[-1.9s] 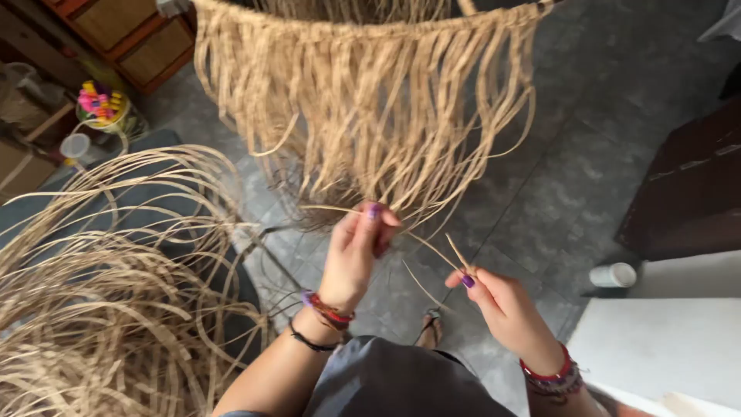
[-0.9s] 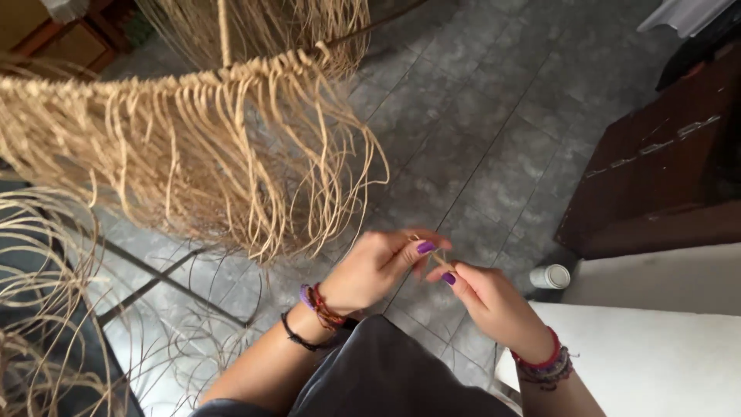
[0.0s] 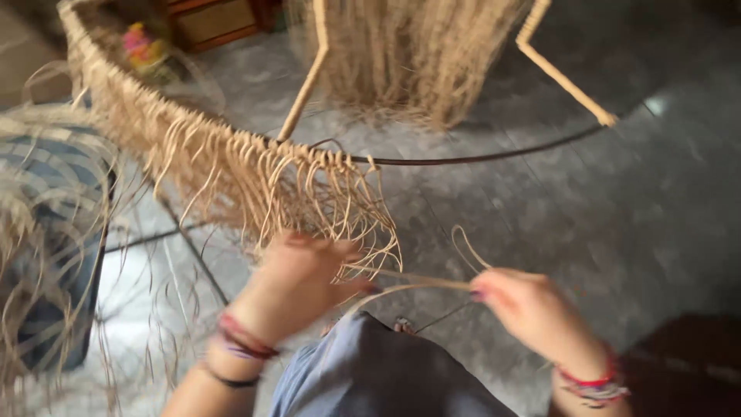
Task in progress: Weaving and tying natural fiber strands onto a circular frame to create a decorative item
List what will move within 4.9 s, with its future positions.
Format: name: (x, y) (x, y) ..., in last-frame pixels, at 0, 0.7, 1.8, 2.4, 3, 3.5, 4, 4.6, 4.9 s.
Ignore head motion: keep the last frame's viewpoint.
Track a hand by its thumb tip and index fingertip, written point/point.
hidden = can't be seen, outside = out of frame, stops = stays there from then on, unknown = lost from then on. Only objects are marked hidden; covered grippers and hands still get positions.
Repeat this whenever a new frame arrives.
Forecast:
tan fiber strand: (428, 281) (432, 305) (410, 282) (421, 258) (416, 265) (443, 254) (414, 177) (437, 208) (448, 180)
left hand: (375, 288)/(356, 256) (413, 323)/(409, 326) (345, 308)/(347, 304) (360, 283)/(359, 281) (356, 278)/(353, 277) (404, 277)/(394, 227) (421, 209)/(399, 161) (450, 251)/(447, 259) (438, 174)/(427, 183)
right hand: (486, 295)/(475, 294) (442, 304)/(441, 307) (465, 278)/(453, 286) (467, 253)/(452, 256) (459, 267)/(460, 272) (489, 219)/(472, 221) (429, 166)/(418, 164) (458, 224)/(425, 202) (447, 207)/(454, 197)

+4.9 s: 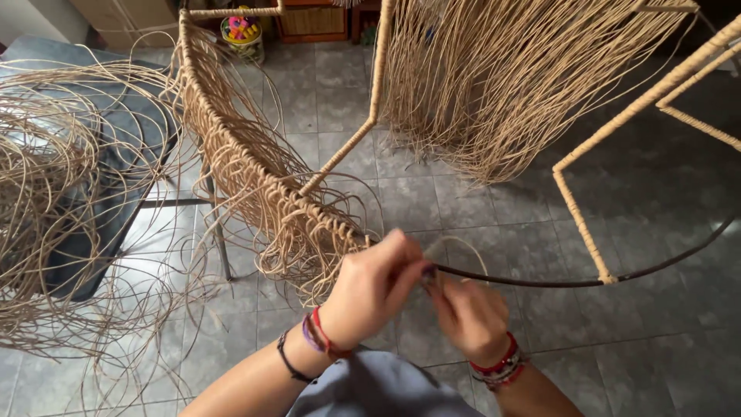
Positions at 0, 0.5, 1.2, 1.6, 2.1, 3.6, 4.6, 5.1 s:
tan fiber strand: (438, 269) (425, 286) (410, 286) (411, 291) (410, 292) (346, 310) (333, 266) (336, 250)
left hand: (426, 264)/(413, 268) (371, 299)/(403, 286) (386, 272)/(390, 256) (277, 227)/(264, 215) (353, 265)/(351, 231) (334, 299)/(364, 267) (314, 186)/(332, 206) (276, 139)/(287, 195)
right hand: (432, 289)/(441, 282) (447, 287)/(432, 284) (424, 276)/(414, 276) (423, 272)/(413, 277) (415, 279)/(411, 273) (370, 283)/(366, 290) (367, 279)/(376, 274) (347, 259)/(348, 289)

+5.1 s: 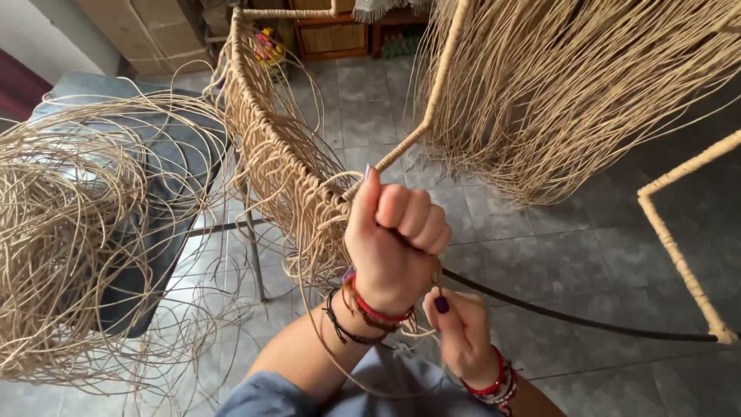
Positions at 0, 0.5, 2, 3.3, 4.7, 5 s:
tan fiber strand: (433, 290) (419, 304) (412, 232) hidden hidden hidden
left hand: (372, 170)/(383, 231) (360, 173)/(383, 228) (414, 274)/(442, 254) (96, 320)/(90, 288) outside/(28, 226) outside
right hand: (437, 296)/(435, 328) (430, 312)/(429, 340) (444, 251)/(444, 242) (148, 332)/(125, 291) outside (38, 231)/(65, 256)

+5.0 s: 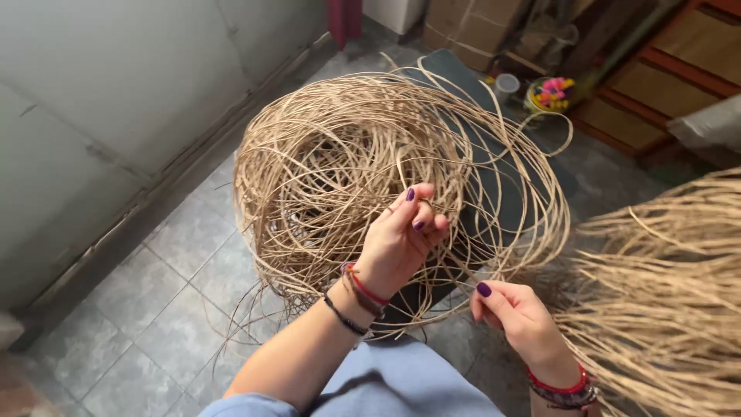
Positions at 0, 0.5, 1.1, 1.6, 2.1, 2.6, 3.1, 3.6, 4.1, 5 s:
tan fiber strand: (454, 261) (476, 233) (490, 257) (487, 180) (482, 221) (484, 212) (505, 240) (513, 277) (526, 371) outside
left hand: (413, 198)/(430, 190) (456, 268)/(479, 266) (459, 267)/(472, 264) (485, 167)/(505, 181) (467, 171)/(490, 170) (448, 164)/(469, 153) (443, 156)/(461, 170) (502, 267)/(513, 288) (536, 356)/(543, 376) outside
right hand: (480, 287)/(479, 322) (494, 246)/(472, 235) (524, 190)/(499, 180) (498, 227)/(473, 221) (486, 250)/(475, 267) (506, 255)/(493, 270) (528, 303)/(516, 312) (516, 356)/(505, 345) outside/(508, 414) outside

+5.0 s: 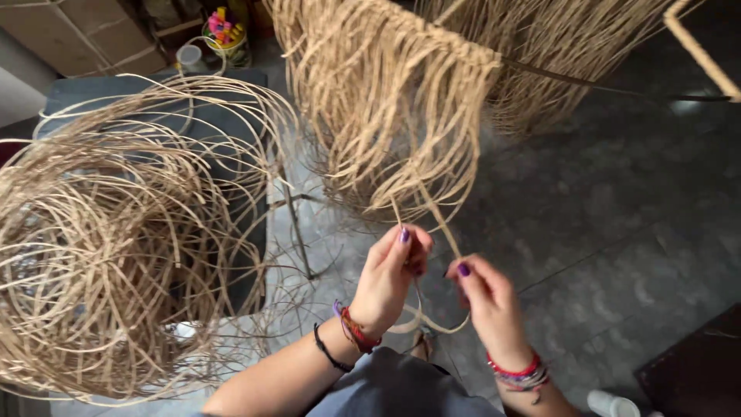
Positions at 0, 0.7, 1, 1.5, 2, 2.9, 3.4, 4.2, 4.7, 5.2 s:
tan fiber strand: (434, 322) (546, 273) (555, 272) (568, 251) (548, 283) (521, 242) (504, 256) (496, 249) (519, 192) (584, 31)
left hand: (407, 233)/(428, 246) (536, 226)/(563, 234) (543, 270)/(525, 294) (468, 232)/(482, 229) (548, 290)/(539, 277) (436, 241)/(437, 243) (454, 248)/(458, 252) (445, 216)/(454, 212) (470, 182)/(470, 177) (540, 162)/(543, 150)
right hand: (462, 268)/(449, 281) (550, 287)/(533, 280) (581, 286)/(562, 292) (652, 296)/(635, 285) (558, 285)/(554, 289) (598, 280)/(588, 285) (555, 275)/(544, 282) (537, 281)/(525, 296) (581, 216)/(573, 218) (642, 65)/(645, 40)

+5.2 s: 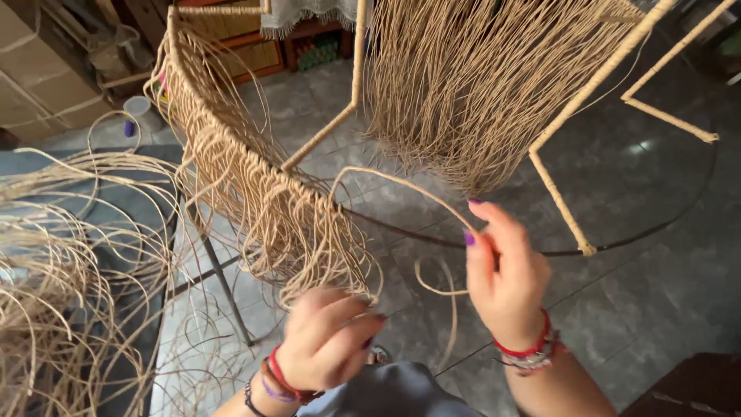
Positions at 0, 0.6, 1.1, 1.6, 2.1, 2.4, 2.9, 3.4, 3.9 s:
tan fiber strand: (423, 193) (448, 255) (432, 249) (421, 263) (422, 288) (433, 274) (432, 269) (425, 279) (419, 278)
left hand: (364, 346)/(379, 320) (403, 257)/(401, 254) (433, 283)/(433, 289) (391, 258)/(392, 215) (404, 278)/(375, 266) (356, 242)/(355, 225) (398, 246)/(407, 255) (393, 231)/(419, 212) (313, 238)/(340, 231)
right hand: (476, 234)/(478, 210) (444, 287)/(459, 246) (436, 294)/(438, 297) (443, 286)/(428, 284) (438, 274)/(430, 289) (435, 270)/(429, 284) (433, 268)/(426, 279) (433, 258)/(421, 270) (428, 264)/(416, 272)

